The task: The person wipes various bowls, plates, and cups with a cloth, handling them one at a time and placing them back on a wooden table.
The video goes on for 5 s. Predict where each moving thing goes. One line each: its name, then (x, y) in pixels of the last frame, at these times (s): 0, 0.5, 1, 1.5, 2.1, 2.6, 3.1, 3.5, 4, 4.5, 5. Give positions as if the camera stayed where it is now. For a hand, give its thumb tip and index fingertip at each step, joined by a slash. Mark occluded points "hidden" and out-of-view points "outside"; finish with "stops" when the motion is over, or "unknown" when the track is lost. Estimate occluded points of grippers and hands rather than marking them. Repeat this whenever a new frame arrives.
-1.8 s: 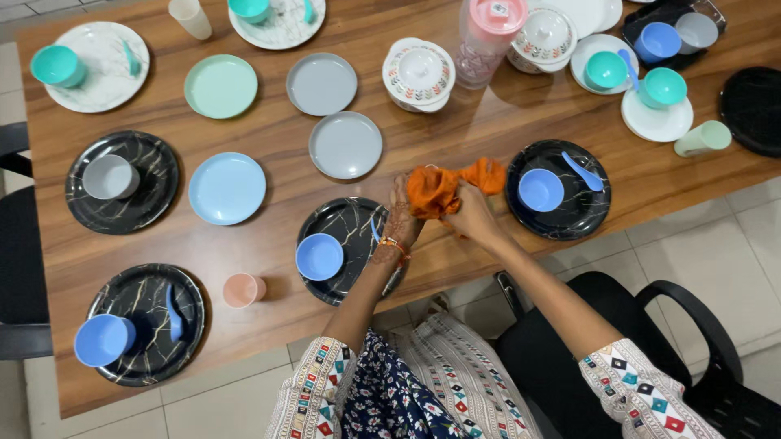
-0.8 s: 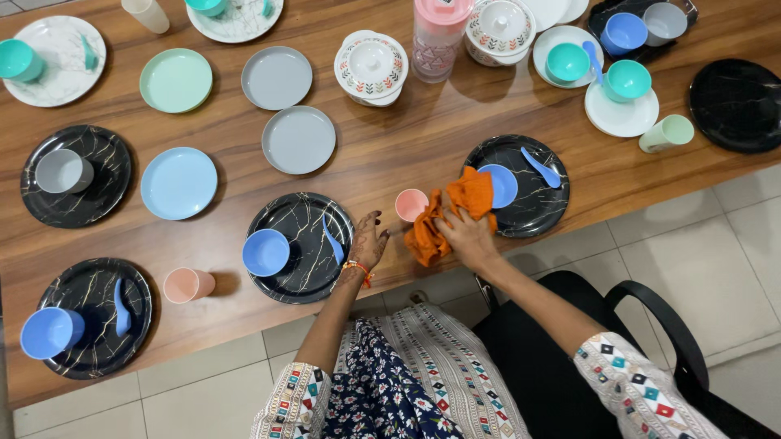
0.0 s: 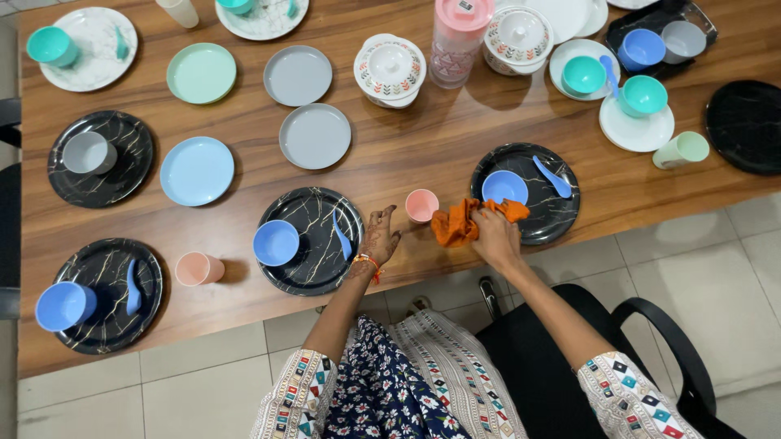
orange cloth: (470, 219) (346, 157) (276, 152) (302, 165) (230, 140) (192, 181) (260, 192) (262, 234) (189, 116) (170, 203) (202, 180)
light blue plate: (196, 171) (196, 171) (196, 171) (209, 178) (230, 109) (228, 119) (226, 131) (239, 199) (238, 176) (252, 186) (232, 171)
left hand: (399, 234)/(392, 205) (337, 165)/(356, 158) (261, 155)/(279, 147) (232, 203)/(223, 196) (208, 144)/(207, 139) (195, 176)/(192, 156) (142, 195)/(133, 177) (155, 191)/(173, 186) (152, 157)/(175, 147) (174, 167)/(192, 154) (157, 146)/(165, 138)
right hand: (477, 238)/(472, 217) (344, 191)/(345, 169) (254, 162)/(266, 137) (291, 153)/(300, 154) (223, 141)/(242, 127) (203, 187)/(168, 144) (262, 193)/(261, 173) (262, 223)/(238, 218) (204, 114)/(207, 83) (186, 206)/(165, 198) (215, 201)/(223, 176)

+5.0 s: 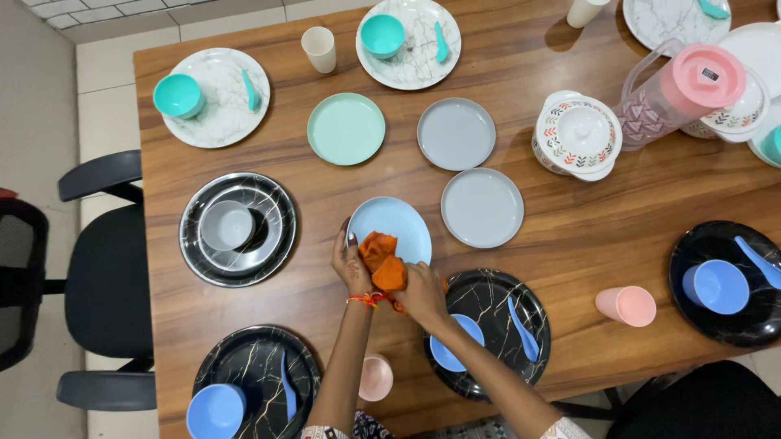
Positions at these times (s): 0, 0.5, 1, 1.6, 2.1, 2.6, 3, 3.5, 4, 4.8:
orange cloth: (383, 261) (502, 215) (499, 216) (497, 216) (478, 219) (447, 167) (449, 134) (518, 179) (462, 239) (412, 261)
light blue plate: (389, 237) (395, 215) (401, 220) (389, 220) stops
light green plate: (345, 128) (345, 128) (345, 128) (345, 128) (349, 114) (395, 160) (404, 170) (447, 174) (429, 225) (417, 221)
left hand: (348, 229)/(348, 216) (362, 210)/(357, 200) (363, 219)/(357, 203) (362, 205)/(355, 194) (353, 152)/(355, 142) (380, 188)/(376, 184) (366, 202)/(367, 189) (388, 187)/(396, 189) (397, 208)/(408, 191) (381, 213)/(389, 193)
right hand: (400, 286)/(405, 257) (516, 212)/(514, 207) (513, 210)/(511, 204) (511, 212)/(507, 207) (492, 214)/(488, 209) (450, 191)/(475, 164) (438, 148)/(445, 135) (515, 151)/(474, 147) (469, 248)/(460, 229) (421, 275)/(404, 251)

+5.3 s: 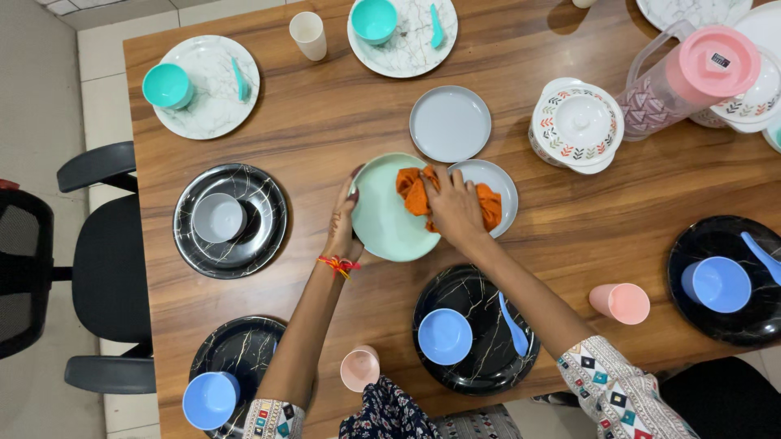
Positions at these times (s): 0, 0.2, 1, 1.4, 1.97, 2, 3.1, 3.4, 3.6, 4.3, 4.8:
orange cloth: (430, 195) (412, 228) (531, 166) (525, 175) (544, 182) (545, 183) (449, 199) (471, 256) (521, 283) (704, 277) (670, 265)
light green plate: (395, 207) (395, 170) (373, 129) (375, 126) (369, 138) stops
left hand: (363, 193)/(368, 169) (363, 168)/(358, 140) (337, 135)/(331, 111) (338, 141)/(336, 107) (341, 169)/(329, 166) (343, 177)/(331, 178) (457, 217)/(443, 190) (453, 234)/(463, 219) (513, 255)/(517, 236) (661, 271)/(655, 260) (638, 233)/(633, 220)
right hand: (433, 222)/(420, 177) (415, 236)/(419, 210) (539, 155)/(539, 145) (542, 163)/(544, 154) (562, 173)/(557, 165) (562, 175)/(555, 167) (445, 235)/(451, 217) (468, 262)/(506, 230) (530, 277)/(541, 238) (723, 258)/(730, 237) (691, 247)/(664, 238)

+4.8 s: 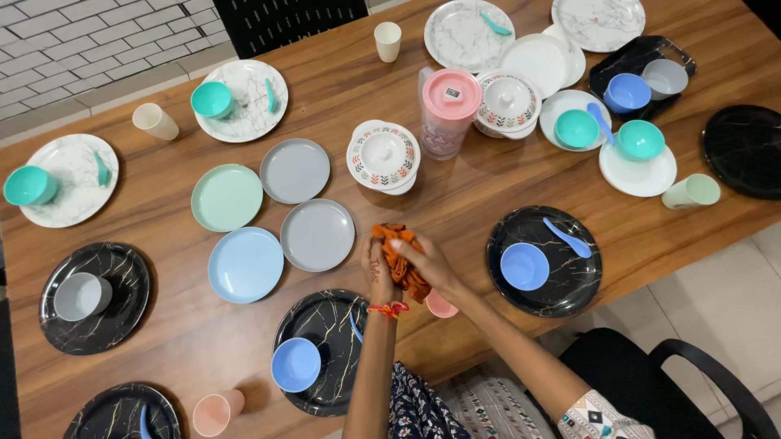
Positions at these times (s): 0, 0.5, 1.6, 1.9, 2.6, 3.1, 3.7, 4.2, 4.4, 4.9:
orange cloth: (402, 259) (430, 178) outside outside (401, 1) outside (422, 65) (424, 0) outside (471, 2)
cream cup: (388, 41) (388, 41) (390, 37) (386, 31) (373, 12) (397, 46) (412, 61) (344, 62) (323, 60) (318, 53)
left hand: (380, 237)/(384, 227) (410, 171)/(409, 162) (393, 40)/(394, 36) (399, 14)/(400, 11) (380, 11)/(388, 5) (411, 51)/(384, 23) (404, 69)/(412, 33) (365, 71)/(327, 57) (342, 67)/(316, 58) (335, 64)/(333, 68)
right hand: (395, 242)/(386, 239) (420, 176)/(417, 161) outside (417, 19)/outside (400, 14)/outside (418, 18)/outside (409, 80)/(404, 61) (412, 14)/(414, 1) outside outside

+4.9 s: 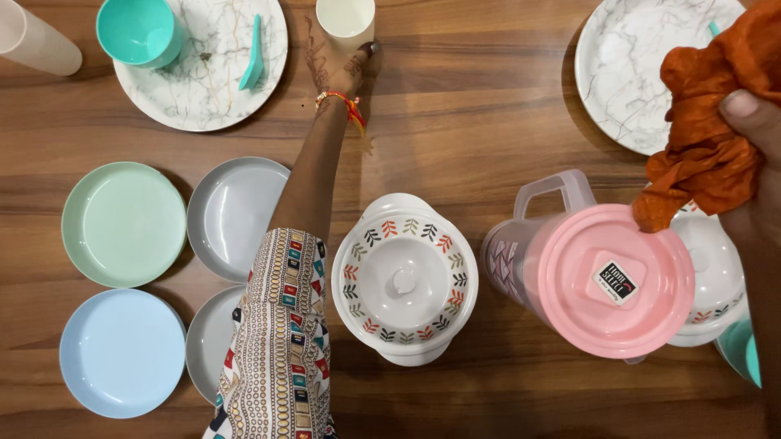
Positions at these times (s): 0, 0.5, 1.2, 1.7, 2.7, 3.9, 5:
orange cloth: (714, 122) (761, 123) (492, 147) outside outside outside outside
white marble plate: (647, 67) (647, 67) (589, 111) hidden hidden hidden hidden
left hand: (368, 49)/(365, 52) (354, 68)/(310, 56) (470, 104)/(453, 104) (453, 63)/(444, 37) outside outside outside
right hand: (736, 104)/(700, 58) (729, 95)/(724, 54) (507, 170)/(497, 164) outside outside outside outside

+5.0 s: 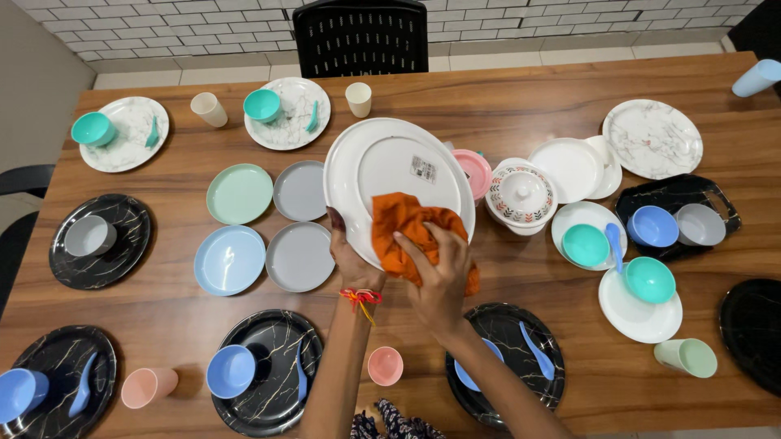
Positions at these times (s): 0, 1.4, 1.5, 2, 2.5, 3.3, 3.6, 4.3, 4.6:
orange cloth: (417, 234) (470, 100) (476, 99) (497, 106) (529, 78) (544, 82) (541, 88) (548, 73) (525, 41)
white marble plate: (398, 195) (451, 68) (454, 66) (476, 60) (488, 62) stops
teal spoon: (482, 124) (482, 124) (482, 124) (482, 124) (482, 124) (482, 124) (487, 119) (488, 49) (525, 51)
left hand: (327, 212)/(361, 185) (418, 111)/(419, 111) (425, 107)/(423, 106) (457, 88)/(452, 97) (462, 79)/(459, 90) (467, 139)/(469, 134) (476, 145)/(477, 133) (477, 74)/(473, 66) (515, 76)/(518, 74)
right hand: (411, 266)/(403, 232) (473, 116)/(461, 102) (478, 113)/(465, 99) (499, 120)/(487, 105) (536, 93)/(538, 73) (538, 94)/(552, 77) (538, 100)/(550, 83) (538, 76)/(552, 61) (518, 55)/(541, 6)

